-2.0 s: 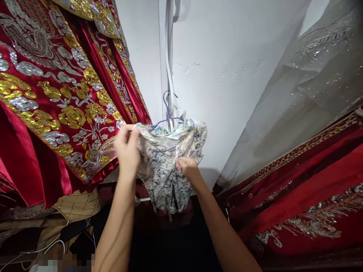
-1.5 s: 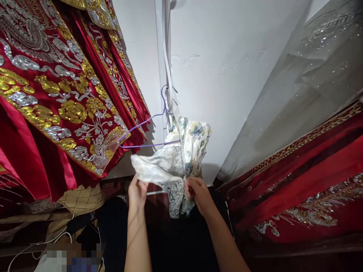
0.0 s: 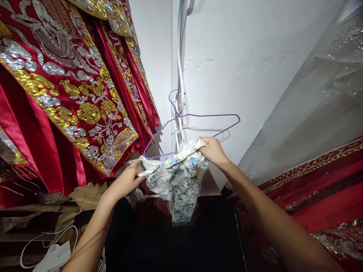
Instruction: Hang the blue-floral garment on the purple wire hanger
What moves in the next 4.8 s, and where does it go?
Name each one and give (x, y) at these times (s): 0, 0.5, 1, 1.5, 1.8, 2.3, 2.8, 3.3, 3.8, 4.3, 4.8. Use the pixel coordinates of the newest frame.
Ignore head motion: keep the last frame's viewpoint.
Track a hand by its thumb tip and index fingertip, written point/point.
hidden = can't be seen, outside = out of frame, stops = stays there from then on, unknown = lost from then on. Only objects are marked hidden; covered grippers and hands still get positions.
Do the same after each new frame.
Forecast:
blue-floral garment: (179, 178) (175, 172) (192, 170) (179, 171) (185, 171) (181, 168) (198, 157) (192, 228) (161, 173) (177, 176) (172, 174)
purple wire hanger: (184, 125) (179, 124) (180, 120) (178, 119) (180, 119) (175, 119) (175, 113) (169, 168) (204, 124) (190, 129) (190, 129)
left hand: (148, 179)/(144, 181) (147, 145)/(152, 135) (148, 134)/(155, 130) (147, 130)/(147, 133) (152, 128)/(154, 128) (150, 128)/(150, 129) (164, 123)/(165, 126) (182, 157)/(173, 148) unknown
right hand: (200, 148)/(203, 151) (211, 144)/(218, 122) (238, 122)/(222, 136) (237, 138)/(216, 142) (234, 139)/(235, 142) (225, 132)/(223, 136) (244, 106)/(237, 109) (179, 175)/(179, 141) (215, 145)/(224, 121) (206, 178)/(202, 166) (177, 195)/(179, 208)

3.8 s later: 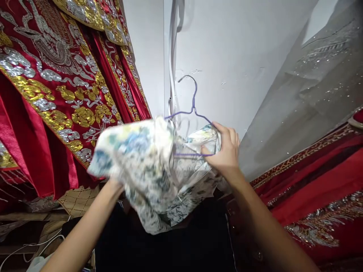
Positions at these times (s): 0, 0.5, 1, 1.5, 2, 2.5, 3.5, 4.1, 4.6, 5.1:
blue-floral garment: (153, 174) (169, 176) (164, 174) (175, 168) (178, 168) (174, 166) (177, 164) (179, 208) (175, 189) (173, 183)
purple wire hanger: (192, 127) (179, 131) stops
right hand: (203, 147)/(210, 124) (194, 177)/(191, 165) (169, 194)/(171, 207) (178, 195)/(180, 210) (185, 190)/(185, 204) (187, 133)/(185, 144) (184, 180)/(183, 191) (191, 176)/(173, 187) (179, 154)/(175, 147) (199, 153)/(201, 157)

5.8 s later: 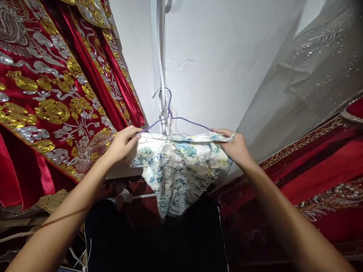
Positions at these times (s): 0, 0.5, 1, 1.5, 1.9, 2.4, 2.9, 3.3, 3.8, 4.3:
blue-floral garment: (179, 168) (187, 166) (177, 228) (102, 225) (141, 165) (155, 174) (149, 170) (156, 164) (165, 163) (160, 165)
purple wire hanger: (173, 123) (179, 109) (153, 169) (92, 163) (156, 109) (159, 124) stops
left hand: (140, 137)/(144, 134) (137, 127)/(138, 116) (157, 167)/(153, 171) (101, 139)/(95, 165) unknown
right hand: (215, 142)/(216, 131) (203, 133)/(197, 143) (183, 229)/(181, 216) (162, 161)/(155, 136) (186, 122)/(187, 106) (166, 167)/(160, 164) (163, 182)/(166, 193) (163, 191)/(164, 203) (168, 172)/(170, 184) (160, 134)/(159, 144)

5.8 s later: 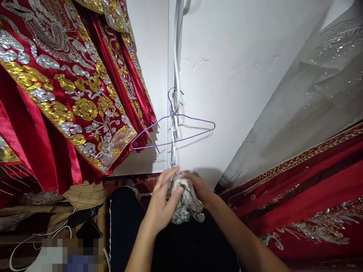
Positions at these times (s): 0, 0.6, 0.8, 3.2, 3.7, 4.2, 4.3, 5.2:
blue-floral garment: (186, 200) (170, 176) (173, 170) (155, 169) (171, 170) (166, 167) (166, 168) (179, 164)
purple wire hanger: (173, 127) (173, 127) (173, 127) (185, 120) (179, 124) stops
left hand: (183, 188)/(184, 171) (145, 179)/(139, 184) (144, 170)/(143, 171) unknown
right hand: (178, 177)/(178, 190) (188, 141)/(183, 140) (193, 141)/(190, 142) (198, 150)/(208, 122) (198, 170)/(199, 153) (178, 184)/(180, 198) (179, 186)/(182, 200) (208, 130)/(202, 140)

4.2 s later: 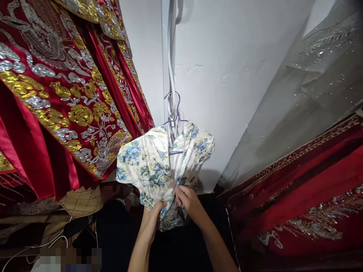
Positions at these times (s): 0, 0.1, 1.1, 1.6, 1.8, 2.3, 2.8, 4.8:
blue-floral garment: (164, 170) (165, 171) (177, 166) (182, 169) (180, 164) (169, 180) (193, 215) (187, 170)
left hand: (164, 201)/(159, 188) (157, 198)/(149, 190) (186, 196)/(190, 199) (183, 147)/(182, 138) (166, 129)/(167, 128) (134, 179)/(134, 178) (198, 199)/(204, 198) (140, 130)/(144, 128)
right hand: (176, 187)/(179, 201) (178, 189)/(182, 202) (203, 132)/(199, 142) (188, 142)/(185, 151) (188, 151)/(185, 159) (182, 186)/(182, 196) (194, 176)/(179, 191) unknown

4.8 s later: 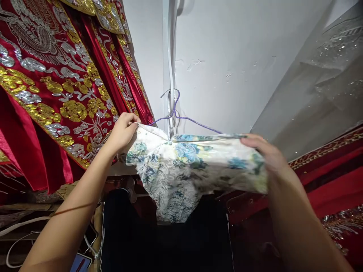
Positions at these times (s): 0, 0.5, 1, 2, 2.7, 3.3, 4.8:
blue-floral garment: (181, 170) (171, 186) (151, 216) (162, 169) (154, 170) (167, 162) (170, 175)
purple wire hanger: (177, 123) (165, 140) (137, 178) (167, 127) stops
left hand: (136, 126)/(140, 125) (145, 127)/(146, 113) (150, 161)/(133, 187) (142, 170)/(141, 164) (141, 177)/(139, 172) (166, 195)/(167, 198) (141, 172)/(143, 173)

